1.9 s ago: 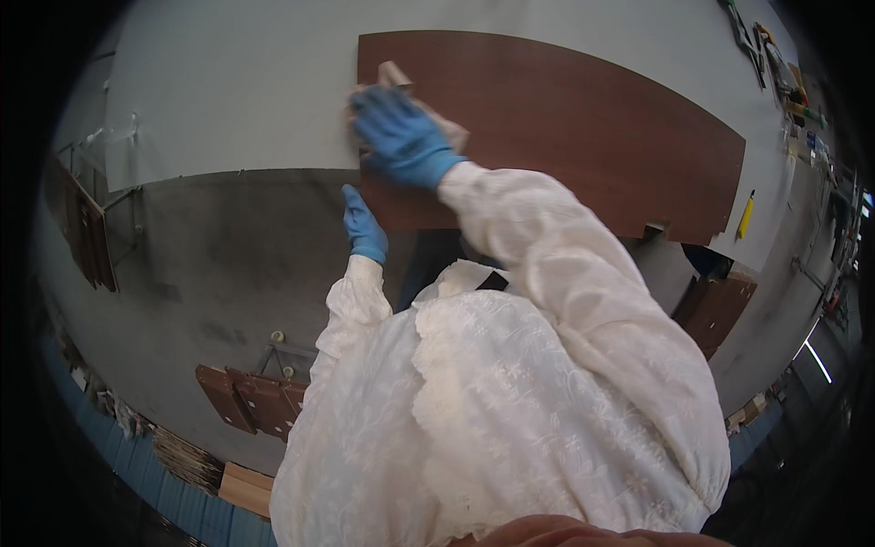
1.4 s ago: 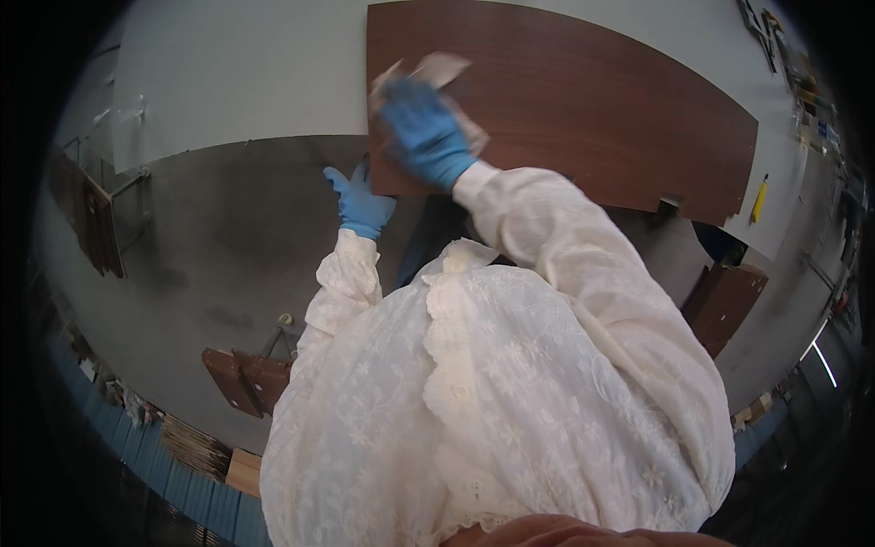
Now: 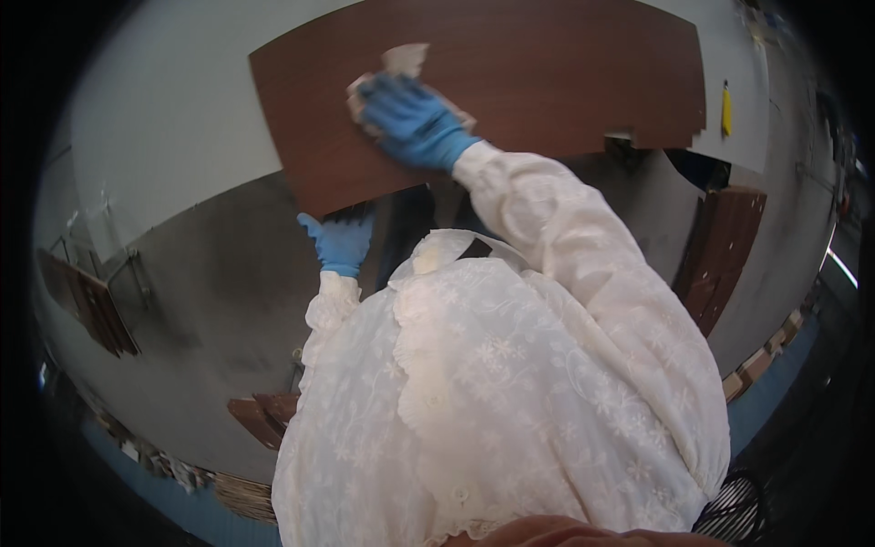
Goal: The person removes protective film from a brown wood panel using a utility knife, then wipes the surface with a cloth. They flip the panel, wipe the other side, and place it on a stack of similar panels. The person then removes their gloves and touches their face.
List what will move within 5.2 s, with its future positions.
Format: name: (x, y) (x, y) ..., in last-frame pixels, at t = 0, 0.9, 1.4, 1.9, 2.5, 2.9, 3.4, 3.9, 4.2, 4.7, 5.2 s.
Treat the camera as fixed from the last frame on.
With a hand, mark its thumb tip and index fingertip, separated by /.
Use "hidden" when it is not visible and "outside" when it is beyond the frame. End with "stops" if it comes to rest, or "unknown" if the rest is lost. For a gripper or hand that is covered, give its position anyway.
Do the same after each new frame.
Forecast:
brown notched wood panel: (513, 71) (462, 81) (467, 70) (498, 81) (540, 83) (517, 74) (497, 75) (621, 44) (601, 1) outside (497, 49)
beige cloth: (403, 93) (693, 102) (674, 110) (564, 57) (519, 64) (451, 93) (544, 21) outside stops
left hand: (325, 213)/(332, 186) (316, 194)/(346, 184) (314, 196)/(343, 181) (331, 189)/(370, 175) (344, 184)/(382, 167) (348, 176)/(385, 160) (355, 175)/(367, 168) (293, 165)/(314, 154) (196, 158)/(204, 140) (133, 118)/(131, 118) (189, 66)/(210, 89)
right hand: (387, 134)/(367, 111) (679, 104)/(696, 92) (652, 117)/(669, 98) (533, 74)/(550, 39) (475, 94)/(483, 57) (439, 134)/(427, 97) outside (730, 109)/(749, 88) (733, 62)/(751, 46) (745, 41)/(755, 30) (657, 14)/(660, 15)

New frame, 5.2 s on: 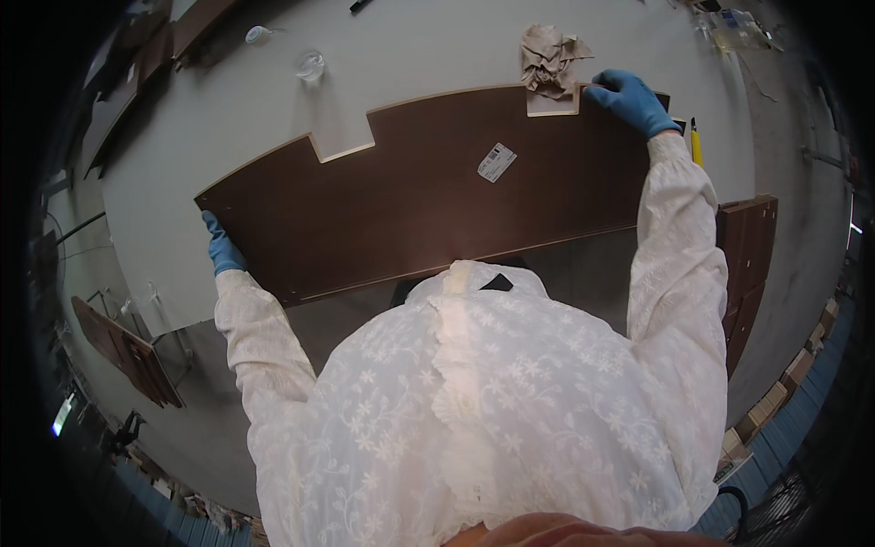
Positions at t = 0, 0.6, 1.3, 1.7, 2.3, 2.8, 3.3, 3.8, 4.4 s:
brown notched wood panel: (437, 185) (449, 201) (462, 191) (475, 182) (455, 190) (458, 189) (474, 178) (442, 187) (425, 204)
beige cloth: (551, 62) (550, 46) (521, 144) (356, 222) (353, 221) (315, 263) (338, 260) (651, 182) (581, 125)
left hand: (206, 214)/(228, 221) (248, 220)/(253, 235) (290, 284)/(272, 285) (301, 285)/(280, 279) (312, 296)/(315, 292) (284, 299)/(310, 287) (290, 293)/(300, 284) (285, 300)/(299, 293) (314, 291)/(336, 305)
right hand: (589, 89)/(598, 83) (523, 57)/(546, 30) (517, 169)/(517, 137) (352, 269)/(339, 230) (352, 248)/(349, 219) (322, 275)/(304, 258) (350, 285)/(331, 269) (624, 179)/(646, 168) (552, 148)/(562, 122)

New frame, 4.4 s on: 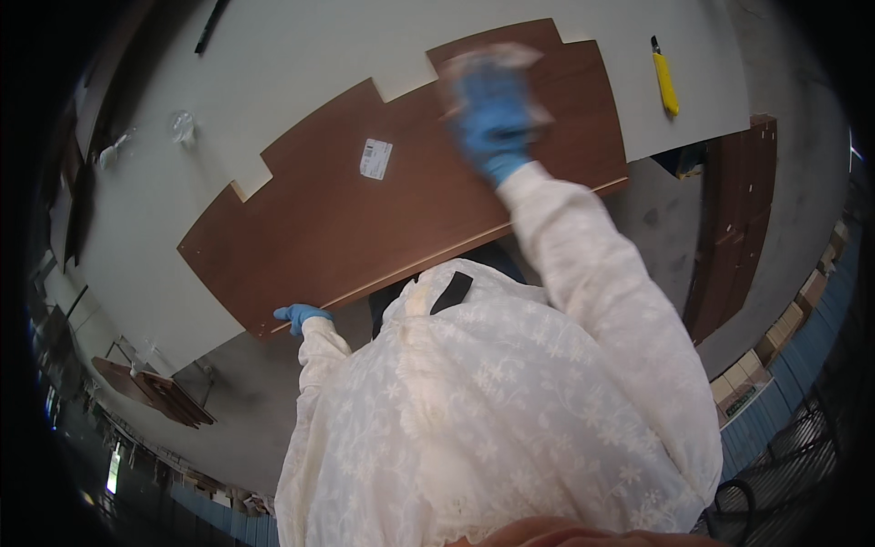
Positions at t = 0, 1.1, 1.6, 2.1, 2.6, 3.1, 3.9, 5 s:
brown notched wood panel: (362, 191) (364, 185) (364, 192) (427, 256) (667, 291) (717, 284) (750, 258) (754, 208)
beige cloth: (489, 75) outside outside outside outside outside outside hidden
left hand: (274, 310)/(301, 314) (275, 306)/(299, 311) (262, 309)/(274, 292) (223, 345)/(228, 319) (506, 275)/(520, 257) (740, 231)/(737, 211) (770, 204)/(768, 199) (760, 160)/(756, 154)
right hand: (458, 113)/(464, 78) (608, 122)/(647, 127) (584, 181)/(581, 172) (613, 290)/(609, 269) (661, 351)/(659, 332) (666, 352)/(664, 342) (714, 324)/(709, 319) (740, 265)/(737, 266)

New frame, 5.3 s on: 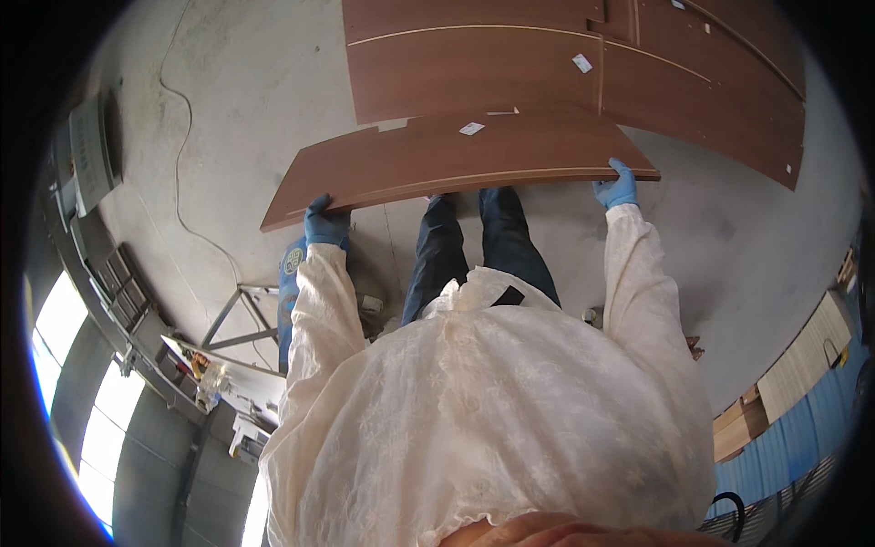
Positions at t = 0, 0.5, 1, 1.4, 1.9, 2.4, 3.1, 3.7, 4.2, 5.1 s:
brown notched wood panel: (444, 155) (447, 149) (469, 174) (512, 186) (680, 215) (762, 214) (803, 247) (826, 237) (843, 216) hidden
left hand: (324, 198)/(323, 188) (325, 189)/(326, 181) (331, 187)/(334, 178) (351, 144)/(361, 133) (566, 119)/(567, 109) (696, 125)/(689, 116) (794, 186)/(789, 177) (822, 186)/(819, 181) (838, 180)/(836, 178) (848, 161)/(843, 155)
right hand: (608, 161)/(614, 159) (608, 156)/(614, 154) (621, 211)/(623, 209) (643, 283)/(645, 278) (715, 307)/(714, 304) (776, 304)/(774, 300) (798, 310)/(795, 304) (821, 297)/(818, 294) (842, 268)/(840, 264) unknown

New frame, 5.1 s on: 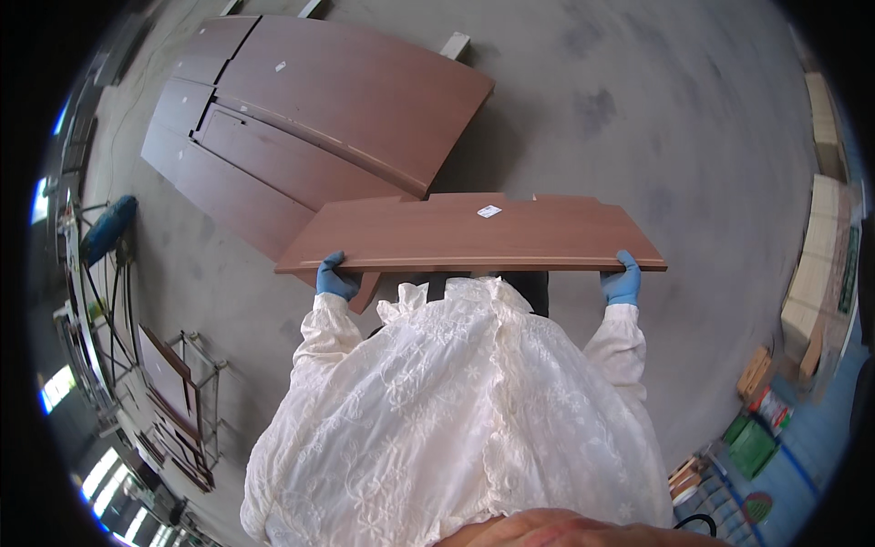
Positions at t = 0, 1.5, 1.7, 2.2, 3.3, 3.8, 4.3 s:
brown notched wood panel: (465, 232) (485, 24) (470, 14) (412, 21) (343, 138) (358, 157) (357, 147)
left hand: (340, 254)/(344, 248) (475, 119)/(468, 128) (506, 106)/(499, 119) (495, 89)/(492, 104) (436, 158)/(438, 172) (442, 174)/(445, 184) (425, 137)/(429, 158)
right hand: (620, 254)/(622, 245) outside outside outside (289, 79)/(290, 76) (303, 95)/(301, 98) (310, 89)/(295, 96)

